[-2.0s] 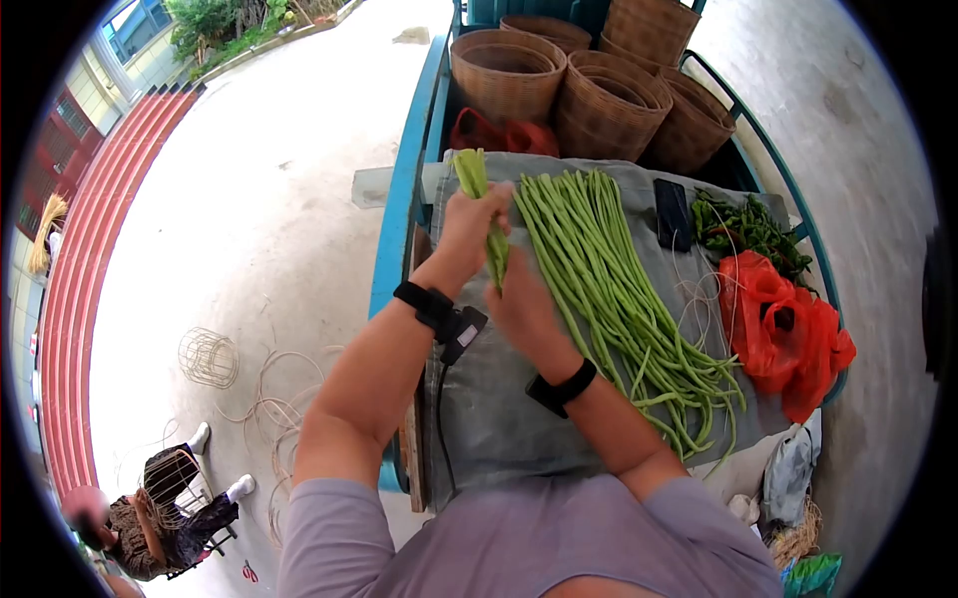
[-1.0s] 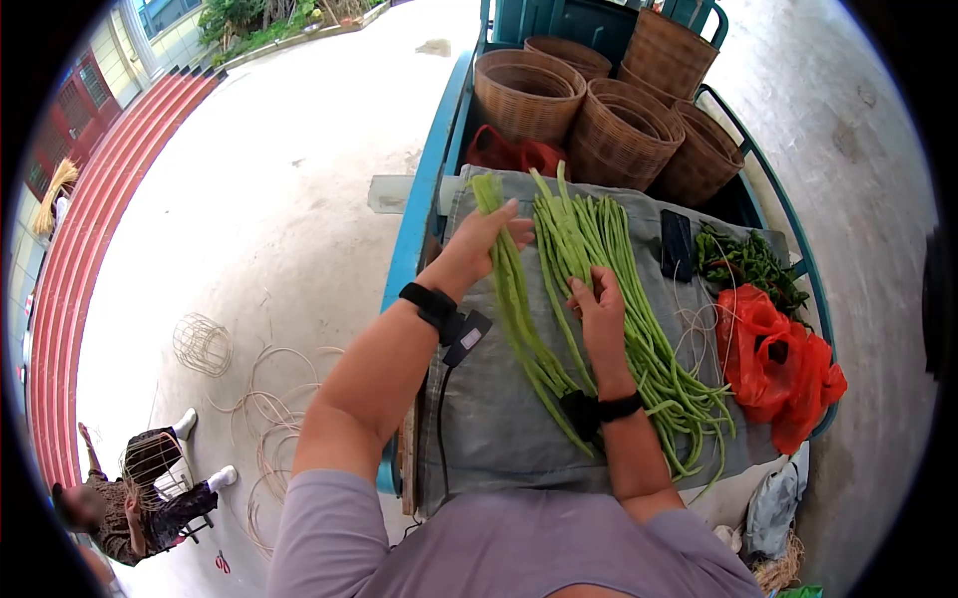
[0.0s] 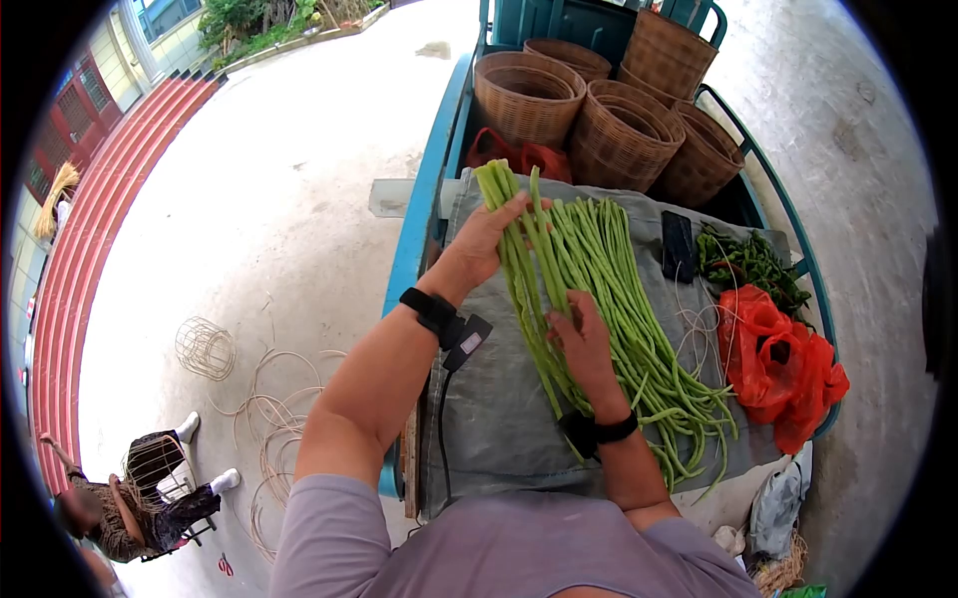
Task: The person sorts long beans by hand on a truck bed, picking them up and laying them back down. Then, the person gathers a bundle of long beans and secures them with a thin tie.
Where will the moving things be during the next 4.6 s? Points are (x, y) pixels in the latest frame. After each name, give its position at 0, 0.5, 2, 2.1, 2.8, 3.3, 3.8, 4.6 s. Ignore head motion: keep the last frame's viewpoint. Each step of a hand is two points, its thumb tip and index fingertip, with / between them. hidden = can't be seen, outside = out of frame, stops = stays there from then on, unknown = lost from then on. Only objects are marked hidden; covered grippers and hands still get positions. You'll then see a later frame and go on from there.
bundle of long green beans: (533, 306) (539, 304) (551, 320) (549, 321) (523, 339) (526, 324) (534, 322) (542, 305)
left hand: (523, 192)/(534, 196) (526, 192)/(540, 200) (503, 196)/(501, 203) (499, 196)/(499, 205) (525, 215)/(529, 219) (534, 208)/(548, 210) (535, 206)/(549, 211) (567, 229)/(551, 212)
right hand: (558, 314)/(558, 302) (574, 297)/(568, 283) (593, 418)/(602, 385) (603, 424)/(614, 390) (566, 335)/(574, 325) (574, 328)/(584, 306) (564, 330)/(569, 305) (518, 294)/(536, 273)

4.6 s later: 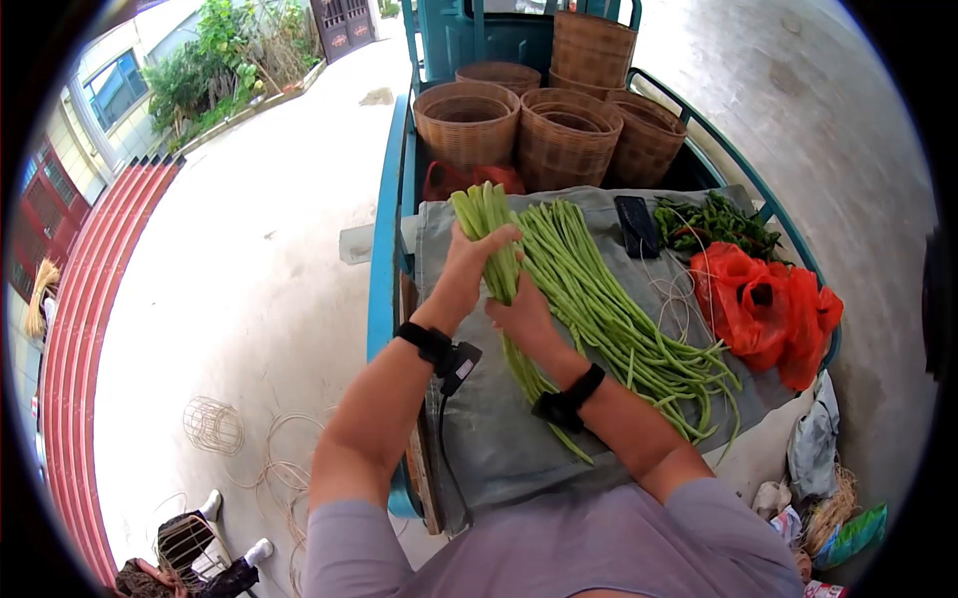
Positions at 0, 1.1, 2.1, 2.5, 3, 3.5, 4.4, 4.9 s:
bundle of long green beans: (509, 306) (514, 328) (504, 339) (500, 335) (503, 326) (508, 324) (523, 340) (519, 342)
left hand: (512, 231)/(498, 221) (457, 224)/(457, 233) (478, 240)/(478, 246) (475, 240)/(476, 244) (489, 238)/(497, 229) (495, 237)/(497, 237) (475, 225)/(471, 235) (492, 230)/(488, 241)
right hand: (486, 301)/(499, 279) (576, 405)/(583, 372) (554, 299)/(560, 289) (557, 283)/(558, 272) (544, 315)/(545, 300) (534, 318)/(535, 302) (660, 364)/(666, 348) (698, 309)/(700, 305)

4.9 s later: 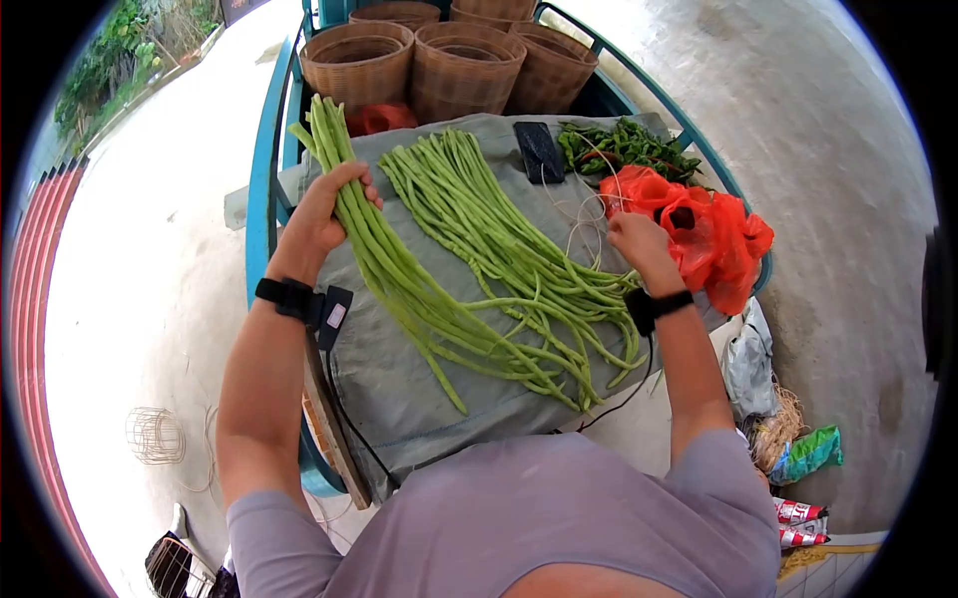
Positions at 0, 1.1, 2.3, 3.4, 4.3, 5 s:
bundle of long green beans: (407, 284) (403, 293) (376, 286) (369, 272) (378, 264) (380, 271)
thin pale tie: (602, 206) (644, 221) (336, 171) (387, 153) (363, 165) (373, 168)
left hand: (364, 163)/(361, 176) (372, 166)/(377, 172) (402, 176)/(401, 180) (361, 150)/(401, 172) (323, 132)/(390, 152) (339, 139)/(390, 161)
right hand: (612, 232)/(614, 228) (661, 167)/(658, 168) (363, 177)/(357, 160) (386, 139)/(381, 134) (386, 179)/(381, 173) (387, 175)/(383, 167)

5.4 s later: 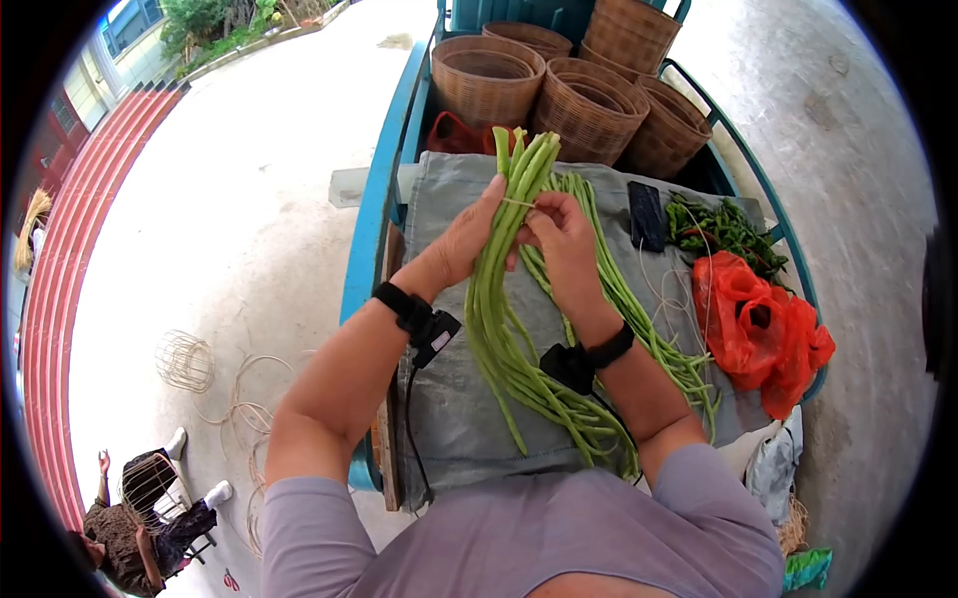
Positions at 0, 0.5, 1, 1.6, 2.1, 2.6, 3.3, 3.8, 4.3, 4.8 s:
bundle of long green beans: (488, 311) (470, 344) (460, 356) (439, 365) (458, 333) (461, 323) (468, 355) stops
thin pale tie: (519, 203) (516, 203) (512, 197) (495, 211) (475, 203) (465, 220) (464, 222) (464, 222) hidden hidden
bundle of long green beans: hidden hidden hidden hidden hidden hidden hidden (523, 252) (514, 276) (507, 279)
left hand: (499, 174)/(531, 213) (496, 171)/(533, 205) (491, 187)/(526, 197) (487, 195)/(503, 197) (462, 201)/(483, 202) (472, 266)/(492, 242) (493, 269)/(480, 266) (501, 240)/(494, 244) (463, 178)/(487, 188) (478, 172)/(501, 172)
right hand: (534, 211)/(534, 201) (549, 199)/(543, 201) (558, 193)/(554, 188) (540, 211)/(544, 194) (467, 330)/(490, 274) (462, 288)/(465, 260) (535, 278)/(538, 260) (524, 272)/(539, 266) (518, 299)/(526, 284) (509, 296)/(516, 266)

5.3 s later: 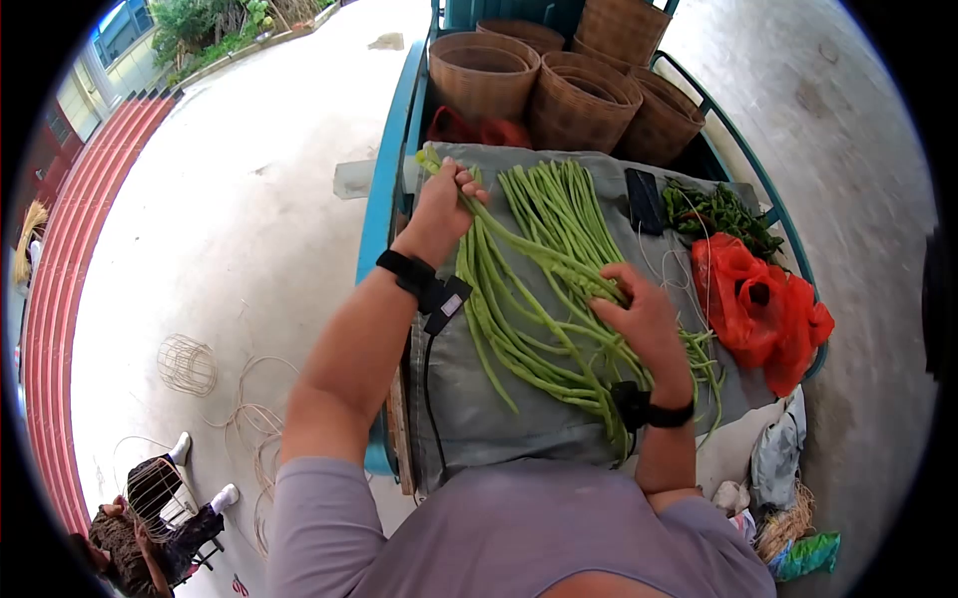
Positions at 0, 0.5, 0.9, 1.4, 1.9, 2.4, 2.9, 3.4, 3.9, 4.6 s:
bundle of long green beans: (546, 262) (558, 248) (556, 271) (538, 300) (523, 293) (522, 290) (531, 285) (544, 283) (551, 314) (522, 296)
left hand: (448, 159)/(457, 169) (435, 156)/(446, 167) (459, 169)/(461, 176) (485, 190)/(488, 197) (469, 187)/(475, 198) (467, 173)/(484, 179) (467, 155)/(490, 153) (445, 141)/(466, 144) (465, 173)/(472, 181) (474, 181)/(482, 189)
right hand: (600, 301)/(607, 280) (629, 287)/(636, 272) (638, 292)/(657, 260) (611, 282)/(617, 285) (568, 278)/(560, 280) (576, 299)/(571, 280) (571, 295)/(563, 287) (609, 337)/(610, 335) (663, 355)/(669, 325) (538, 239)/(548, 229)

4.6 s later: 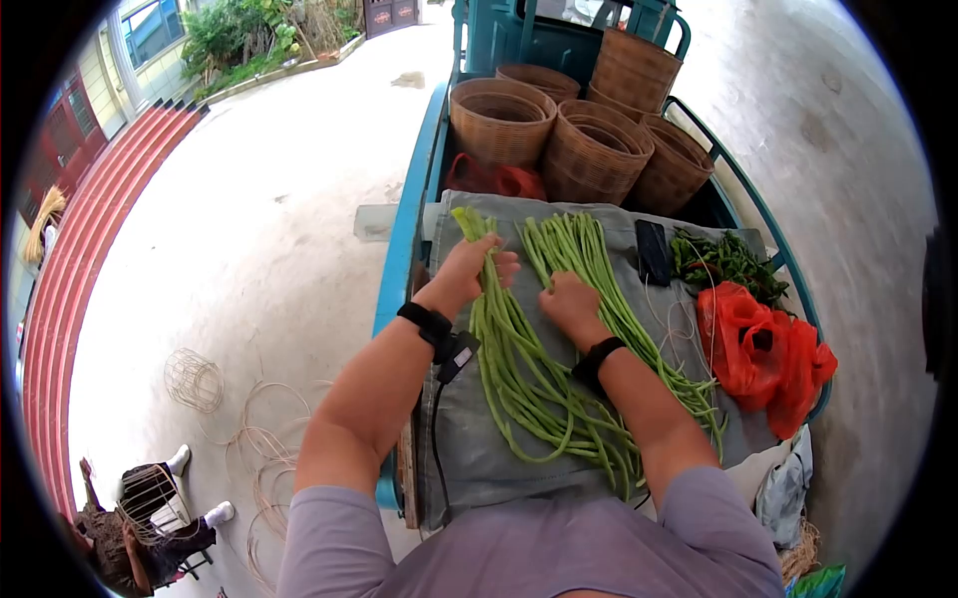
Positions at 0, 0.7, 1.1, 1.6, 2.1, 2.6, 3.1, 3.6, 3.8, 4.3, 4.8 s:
bundle of long green beans: (531, 347) (537, 333) (541, 312) (539, 322) (528, 331) (523, 337) (522, 338) (521, 332) (523, 322) (528, 316) (532, 316)
left hand: (490, 234)/(498, 242) (512, 226)/(529, 227) (523, 224)/(532, 230) (483, 208)/(492, 224) (475, 225)/(484, 239) (493, 232)/(489, 247) (496, 237)/(492, 246) (494, 231)/(500, 234) (502, 221)/(515, 222) (513, 221)/(527, 228) (518, 223)/(527, 234)
right hand: (549, 291)/(559, 282) (547, 311)/(551, 296) (553, 318)/(553, 306) (616, 329)/(616, 331) (655, 380)/(661, 379) (545, 290)/(555, 269) (545, 276)/(545, 265) (553, 263)/(554, 262) (545, 273)/(541, 268) (554, 268)/(548, 262) (544, 295)/(548, 294)

